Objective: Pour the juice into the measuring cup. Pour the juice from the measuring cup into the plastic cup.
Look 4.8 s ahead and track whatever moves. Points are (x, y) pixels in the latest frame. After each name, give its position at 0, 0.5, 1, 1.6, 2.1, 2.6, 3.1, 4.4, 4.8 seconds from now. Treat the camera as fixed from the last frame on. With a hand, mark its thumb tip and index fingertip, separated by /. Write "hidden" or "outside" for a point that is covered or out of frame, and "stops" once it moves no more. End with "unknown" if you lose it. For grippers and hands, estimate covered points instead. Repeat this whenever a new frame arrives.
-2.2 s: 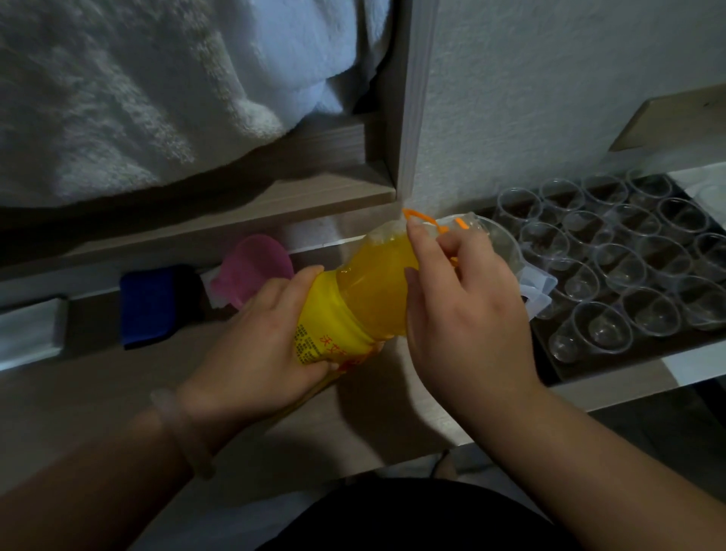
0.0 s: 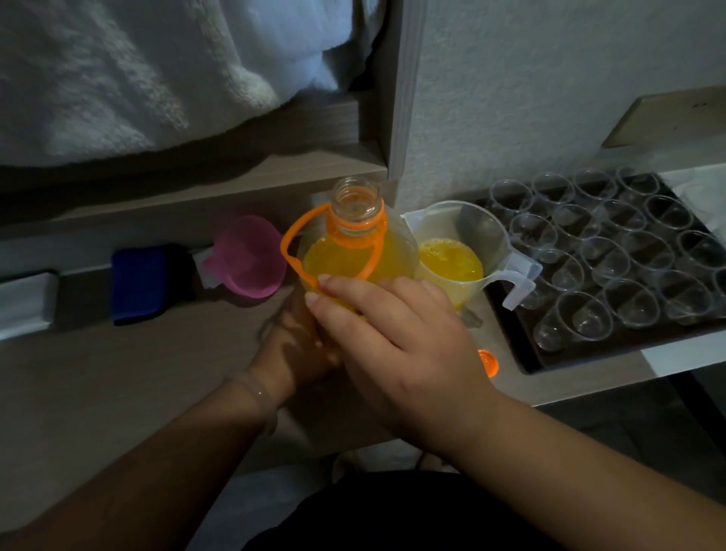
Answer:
large orange juice bottle: hidden (373, 283) (383, 279) (377, 259) stops
clear measuring jug: (456, 252) (456, 252) (456, 252) (493, 252) (508, 254) (595, 186) outside outside outside
small clear plastic cup: (509, 199) (509, 199) (509, 199) (509, 199) (509, 199) (509, 199) (509, 199) (509, 199) (526, 188)

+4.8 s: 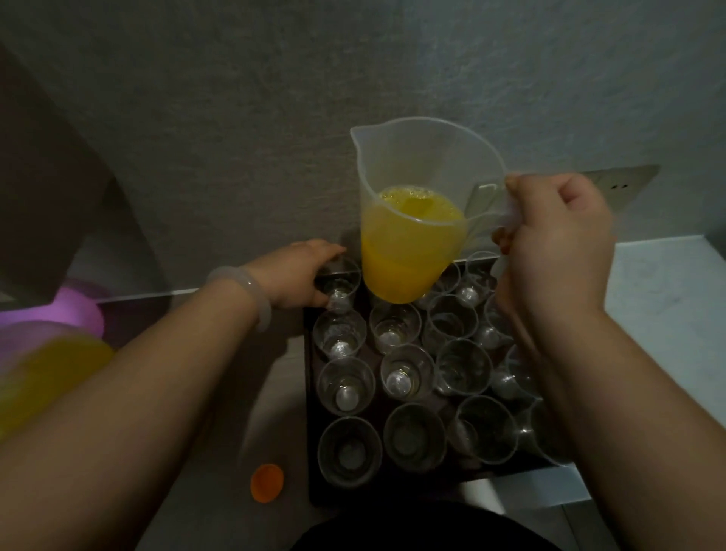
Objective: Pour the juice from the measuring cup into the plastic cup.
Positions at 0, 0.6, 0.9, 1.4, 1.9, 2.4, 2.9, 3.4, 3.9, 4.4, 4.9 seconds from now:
clear measuring jug: (422, 208) (455, 193) (446, 212) (427, 228) (424, 236) (420, 239) (419, 235) (419, 235) (425, 230) (428, 232) (466, 219)
small clear plastic cup: (338, 281) (326, 246) (346, 246) (332, 261) (329, 267) (322, 273) (319, 274) (319, 273) (324, 273) (322, 278) (344, 280)
left hand: (334, 300)/(346, 240) (335, 267)/(318, 210) (353, 271)/(338, 204) (344, 285)/(330, 225) (343, 286)/(331, 226) (336, 290)/(324, 229) (333, 288)/(322, 227) (335, 287)/(323, 224) (339, 286)/(327, 225) (333, 278)/(316, 212) (340, 293)/(338, 237)
right hand: (512, 174)/(524, 200) (544, 134)/(563, 158) (511, 124)/(543, 137) (443, 130)/(475, 134) (426, 136)/(444, 145) (408, 140)/(418, 147) (401, 136)/(412, 144) (401, 138)/(412, 146) (406, 130)/(416, 139) (450, 140)/(471, 154) (535, 143)/(559, 167)

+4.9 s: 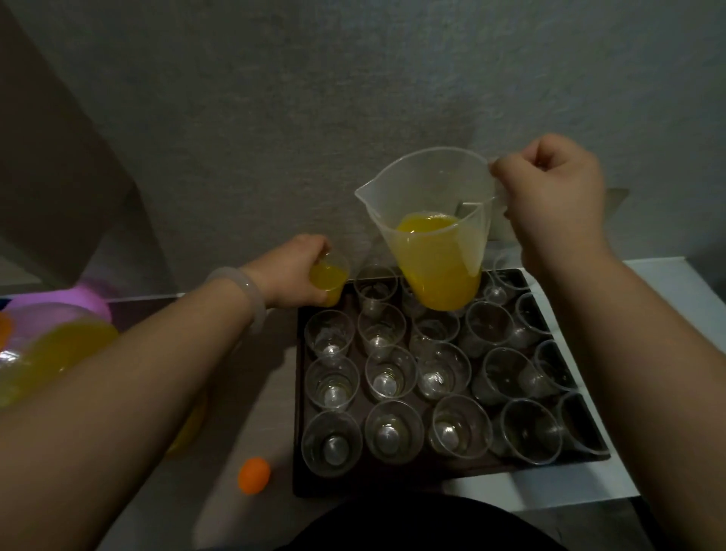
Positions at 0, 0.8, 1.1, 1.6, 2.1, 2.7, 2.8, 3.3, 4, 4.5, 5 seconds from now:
clear measuring jug: (434, 225) (448, 231) (455, 230) (467, 229) (475, 228) (479, 230) (482, 228) (483, 229) (451, 230) (442, 235) (438, 233)
small clear plastic cup: (328, 276) (334, 297) (331, 292) (331, 292) (331, 306) stops
small clear plastic cup: (375, 289) (375, 289) (375, 289) (375, 289) (375, 289) (376, 288) (377, 289) (374, 259) (359, 261) (356, 265) (352, 264)
left hand: (330, 295)/(331, 245) (328, 308)/(346, 270) (319, 303)/(346, 262) (320, 295)/(342, 251) (342, 276)/(359, 237) (359, 297)/(387, 251) (361, 301)/(389, 254) (370, 270)/(375, 223) (368, 283)/(365, 233) (362, 288)/(359, 235) (359, 288)/(356, 236)
right hand: (493, 162)/(511, 182) (519, 181)/(539, 200) (529, 180)/(548, 200) (542, 177)/(559, 201) (551, 176)/(569, 199) (558, 180)/(574, 204) (561, 178)/(574, 206) (561, 180)/(579, 206) (479, 156)/(494, 169) (440, 157)/(450, 164) (429, 154)/(437, 160)

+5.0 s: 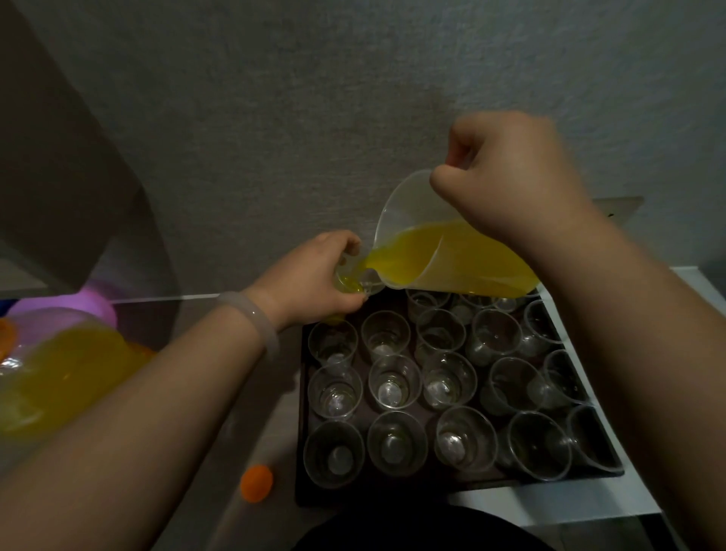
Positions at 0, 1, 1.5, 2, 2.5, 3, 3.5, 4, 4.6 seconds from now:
clear measuring jug: (449, 243) (454, 242) (458, 239) (466, 228) (495, 218) (493, 232) (500, 234) (505, 237) (519, 237)
small clear plastic cup: (360, 272) (362, 271) (364, 270) (371, 263) (382, 277) (379, 291) (378, 297) (379, 297) (380, 310)
left hand: (366, 296)/(364, 242) (369, 296)/(365, 241) (372, 292)/(370, 241) (374, 275)/(369, 230) (383, 294)/(385, 245) (378, 304)/(388, 265) (374, 313)/(388, 271) (372, 311)/(387, 269) (385, 277)/(399, 240)
right hand: (441, 162)/(450, 169) (444, 158)/(453, 165) (455, 160)/(465, 168) (516, 150)/(539, 162) (577, 159)/(596, 184) (570, 181)/(586, 206) (579, 185)/(590, 211) (585, 190)/(600, 216) (602, 187)/(616, 216)

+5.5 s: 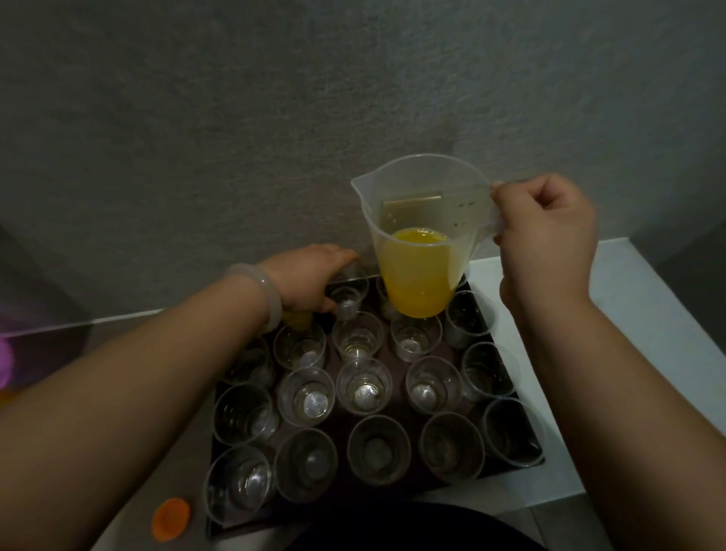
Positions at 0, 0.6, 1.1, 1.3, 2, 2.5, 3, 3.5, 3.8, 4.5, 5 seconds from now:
clear measuring jug: (421, 233) (408, 234) (370, 239) (357, 244) (345, 251) (344, 253) (354, 253) (376, 246) (397, 243) (439, 233) (442, 223)
small clear plastic cup: (346, 290) (315, 274) (305, 274) (303, 276) (291, 281) (291, 282) (295, 282) (306, 279) (306, 279) (341, 276) (341, 280)
left hand: (338, 303)/(359, 247) (325, 287)/(324, 226) (316, 304)/(315, 238) (313, 306)/(311, 246) (299, 310)/(297, 245) (300, 313)/(296, 243) (305, 312)/(303, 242) (317, 306)/(315, 239) (315, 298)/(312, 239) (342, 293)/(338, 244) (340, 297)/(356, 242)
right hand: (495, 180)/(508, 208) (462, 164)/(485, 185) (364, 157)/(372, 162) (340, 162)/(349, 164) (323, 164)/(334, 167) (323, 163)/(332, 167) (332, 162)/(344, 169) (363, 161)/(372, 169) (414, 161)/(425, 171) (509, 162)/(530, 183) (517, 154)/(537, 180)

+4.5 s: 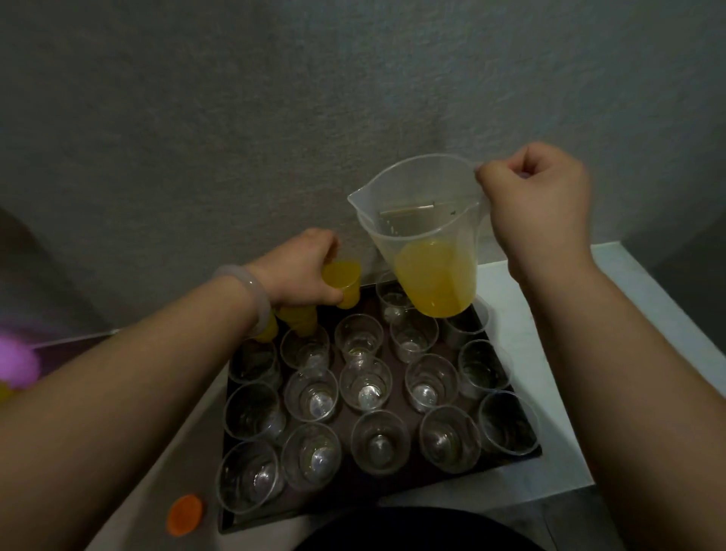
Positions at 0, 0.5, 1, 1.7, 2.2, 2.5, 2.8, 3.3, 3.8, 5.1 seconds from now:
clear measuring jug: (424, 233) (427, 225) (426, 231) (444, 230) (429, 231) (432, 225) (462, 221) (498, 211) (497, 208) (461, 237)
small clear plastic cup: (341, 279) (342, 283) (342, 299) (346, 301) (352, 311) stops
small clear plastic cup: (395, 299) (395, 299) (395, 299) (395, 299) (395, 299) (395, 299) (395, 299) (395, 299) (402, 287) (388, 275)
left hand: (343, 294)/(338, 251) (341, 299)/(355, 249) (334, 306)/(362, 268) (336, 309)/(362, 269) (327, 300)/(352, 254) (354, 279)/(363, 242) (386, 286)/(386, 246) (423, 291)/(400, 253) (421, 284)/(397, 250) (408, 296)/(396, 245)
right hand: (483, 169)/(499, 186) (489, 162)/(506, 183) (486, 172)/(503, 194) (506, 177)/(522, 199) (497, 185)/(510, 203) (502, 183)/(515, 203) (532, 176)/(547, 196) (564, 165)/(581, 187) (561, 165)/(578, 186) (455, 167)/(459, 175)

